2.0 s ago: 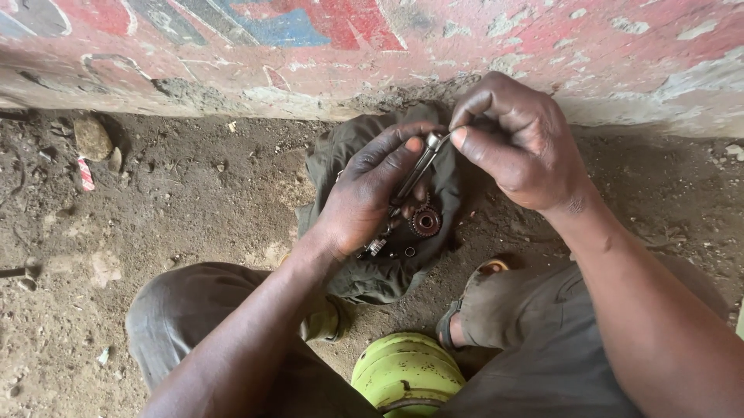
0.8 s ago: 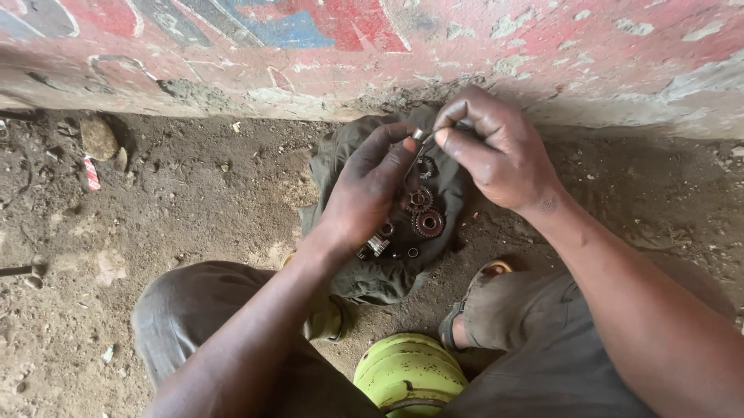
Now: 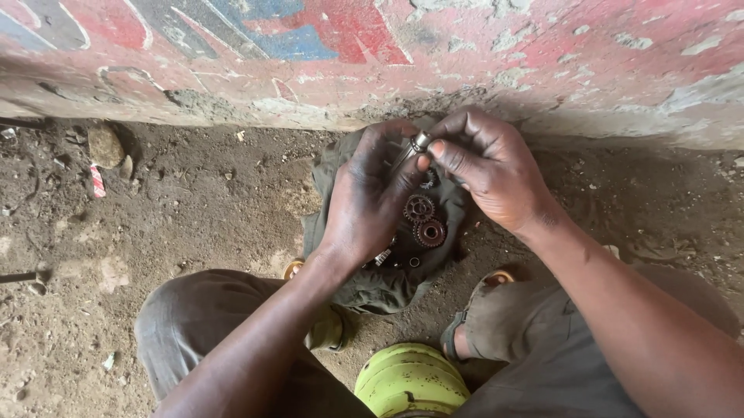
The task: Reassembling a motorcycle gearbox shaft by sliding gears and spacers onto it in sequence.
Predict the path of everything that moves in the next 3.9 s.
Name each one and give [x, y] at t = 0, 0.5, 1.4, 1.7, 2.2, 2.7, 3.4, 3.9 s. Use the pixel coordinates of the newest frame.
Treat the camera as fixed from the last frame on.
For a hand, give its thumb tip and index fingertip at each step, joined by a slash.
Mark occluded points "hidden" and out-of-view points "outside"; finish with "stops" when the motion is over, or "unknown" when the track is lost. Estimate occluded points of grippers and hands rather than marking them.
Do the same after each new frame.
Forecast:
splined steel gearbox shaft: [399, 166] [400, 171] [399, 200] [403, 177] [405, 202] [406, 211] [399, 219] [397, 220]
thin bent metal pick: hidden hidden hidden hidden [453, 111] [449, 130] [436, 142] [432, 152]
left hand: [427, 162]/[416, 132] [409, 155]/[407, 142] [401, 155]/[404, 139] [433, 174]/[420, 140] [417, 166]/[428, 152] [411, 165]/[430, 152] [412, 158]/[428, 159] [413, 162]/[426, 164]
right hand: [431, 150]/[429, 149] [425, 152]/[411, 137] [399, 163]/[398, 149] [411, 157]/[416, 147] [464, 122]/[454, 115] [470, 126]/[463, 133] [449, 137]/[444, 140] [440, 147]/[434, 153]

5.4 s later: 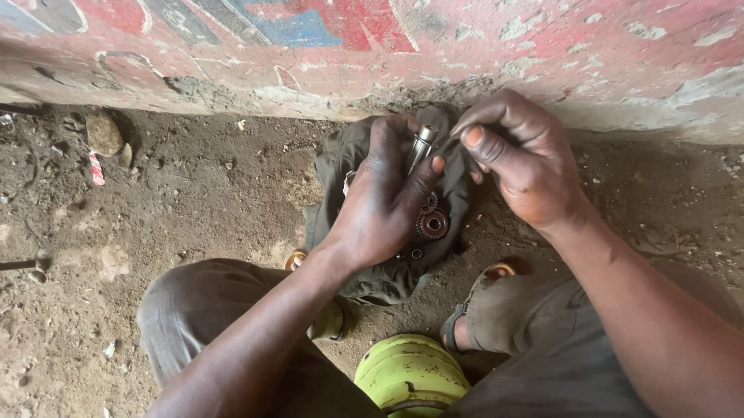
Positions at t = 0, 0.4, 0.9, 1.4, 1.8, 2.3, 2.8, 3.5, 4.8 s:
splined steel gearbox shaft: [415, 163] [418, 164] [419, 166] [424, 182] [423, 173] [423, 160] [414, 171] [412, 175] [410, 168]
thin bent metal pick: [449, 142] [441, 147] [438, 155] [442, 181] [442, 176] [444, 145] [450, 142] [445, 148] hidden
left hand: [437, 160]/[426, 136] [437, 172]/[418, 141] [429, 177]/[413, 147] [434, 194]/[417, 156] [429, 187]/[411, 148] [433, 167]/[422, 140] [438, 176]/[418, 151] [436, 178]/[420, 153] [429, 175]/[417, 158]
right hand: [471, 133]/[464, 139] [452, 142]/[453, 151] [452, 156]/[451, 162] [460, 182]/[456, 182] [458, 183]/[453, 176] [453, 142]/[451, 151] [458, 144]/[454, 135] [454, 153]/[456, 152] [439, 136]/[433, 135]

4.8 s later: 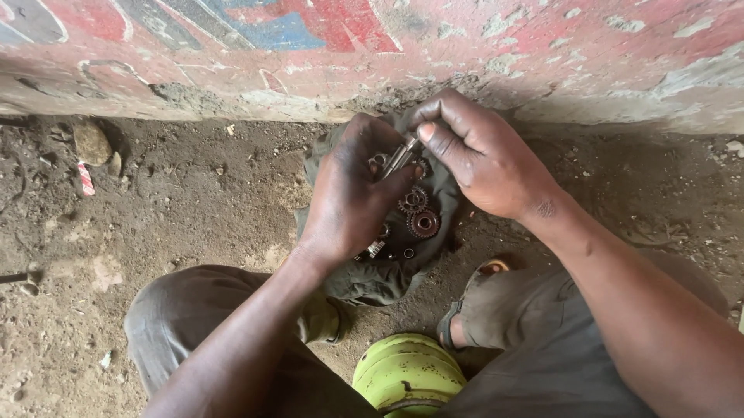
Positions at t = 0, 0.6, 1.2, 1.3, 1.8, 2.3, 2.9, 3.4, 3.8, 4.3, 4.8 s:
splined steel gearbox shaft: [393, 165] [393, 165] [391, 168] [388, 171] [384, 165] [380, 209] [383, 214] [376, 211] [378, 208] [379, 218] [370, 224]
thin bent metal pick: hidden hidden [412, 144] [409, 141] [412, 137] [439, 128] [424, 141] [423, 163] [426, 132] [424, 149] [422, 146]
left hand: [412, 172]/[400, 155] [412, 169]/[399, 144] [422, 176]/[400, 145] [420, 173]/[399, 142] [414, 162]/[392, 138] [398, 149]/[397, 139] [397, 151]/[396, 143] [396, 151]/[393, 137] [396, 149]/[392, 130] [404, 159]/[396, 142] [402, 161]/[393, 151]
right hand: [421, 132]/[415, 132] [426, 133]/[405, 137] [417, 137]/[397, 134] [414, 139]/[396, 134] [424, 149]/[402, 122] [462, 134]/[448, 142] [443, 139]/[439, 164] [439, 156]/[441, 182] [445, 132]/[438, 155] [436, 141]/[435, 165] [423, 151]/[436, 177]

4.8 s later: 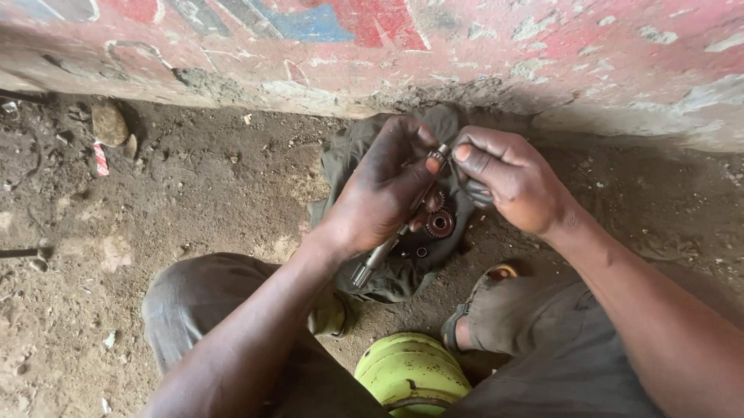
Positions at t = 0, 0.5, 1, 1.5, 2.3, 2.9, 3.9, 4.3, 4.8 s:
splined steel gearbox shaft: [401, 221] [413, 214] [423, 213] [431, 201] [451, 175] [455, 164] [425, 180] [421, 189] [430, 209]
thin bent metal pick: [455, 147] [452, 145] [459, 136] [467, 126] [481, 178] [471, 174] [447, 161] [489, 125] [475, 151]
left hand: [438, 160]/[429, 149] [443, 165]/[438, 159] [445, 160]/[445, 157] [453, 159]/[459, 168] [438, 184]/[434, 209] [442, 172]/[435, 213] [421, 147]/[436, 196] [431, 143]/[452, 173] [430, 152]/[448, 209]
right hand: [457, 152]/[467, 178] [463, 135]/[455, 165] [453, 167]/[443, 174] [457, 137]/[457, 147] [506, 177]/[485, 185] [492, 173]/[481, 180] [454, 166]/[449, 182] [503, 151]/[477, 143] [497, 151]/[481, 151]

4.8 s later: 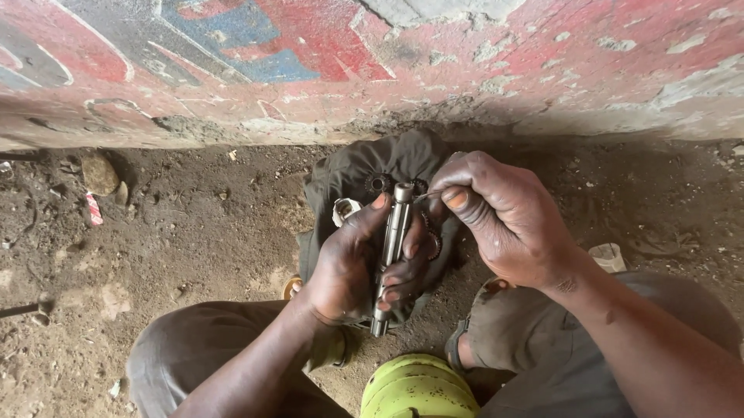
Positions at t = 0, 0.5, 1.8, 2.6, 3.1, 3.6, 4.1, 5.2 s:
splined steel gearbox shaft: [391, 255] [390, 279] [390, 259] [385, 266] [380, 263] [380, 270] [388, 267] [386, 263]
thin bent metal pick: [428, 194] [425, 203] [419, 181] [416, 193] [410, 187] [415, 193] [421, 200] [422, 185]
left hand: [384, 198]/[410, 253] [389, 209]/[398, 277] [382, 188]/[410, 200] [384, 192]/[405, 200] [381, 186]/[399, 203] [388, 190]/[403, 211] [396, 194]/[413, 200] [385, 192]/[405, 202]
right hand: [448, 194]/[435, 192] [443, 199]/[431, 207] [428, 178]/[428, 196] [423, 181]/[421, 208] [421, 179]/[421, 208] [423, 178]/[421, 211] [428, 186]/[436, 216] [430, 184]/[421, 199]

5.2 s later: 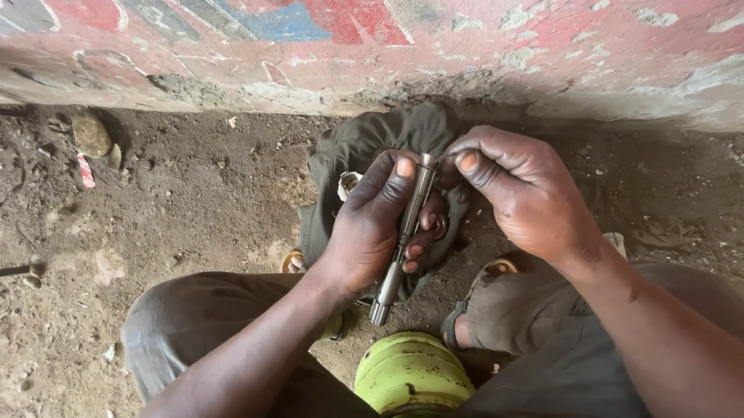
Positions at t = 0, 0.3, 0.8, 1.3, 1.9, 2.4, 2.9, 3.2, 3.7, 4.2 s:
splined steel gearbox shaft: [405, 238] [403, 241] [391, 246] [393, 238] [381, 245] [382, 240] [412, 172] [413, 172] [397, 188] [400, 194]
thin bent metal pick: [446, 157] [443, 162] [439, 161] [435, 160] [437, 168] [434, 175] hidden hidden hidden hidden
left hand: [409, 161]/[428, 174] [408, 161]/[426, 178] [414, 161]/[426, 196] [404, 155]/[419, 178] [410, 160]/[419, 192] [411, 164]/[406, 182] [419, 175]/[416, 159] [429, 184]/[410, 151] [436, 199]/[403, 161] [434, 215]/[407, 177]
right hand: [456, 157]/[444, 172] [454, 161]/[446, 177] [444, 168]/[444, 197] [445, 159]/[441, 171] [440, 172]/[436, 186] [443, 174]/[432, 184] [445, 163]/[430, 152] [451, 157]/[444, 162] [432, 186]/[425, 166] [434, 197]/[428, 173]

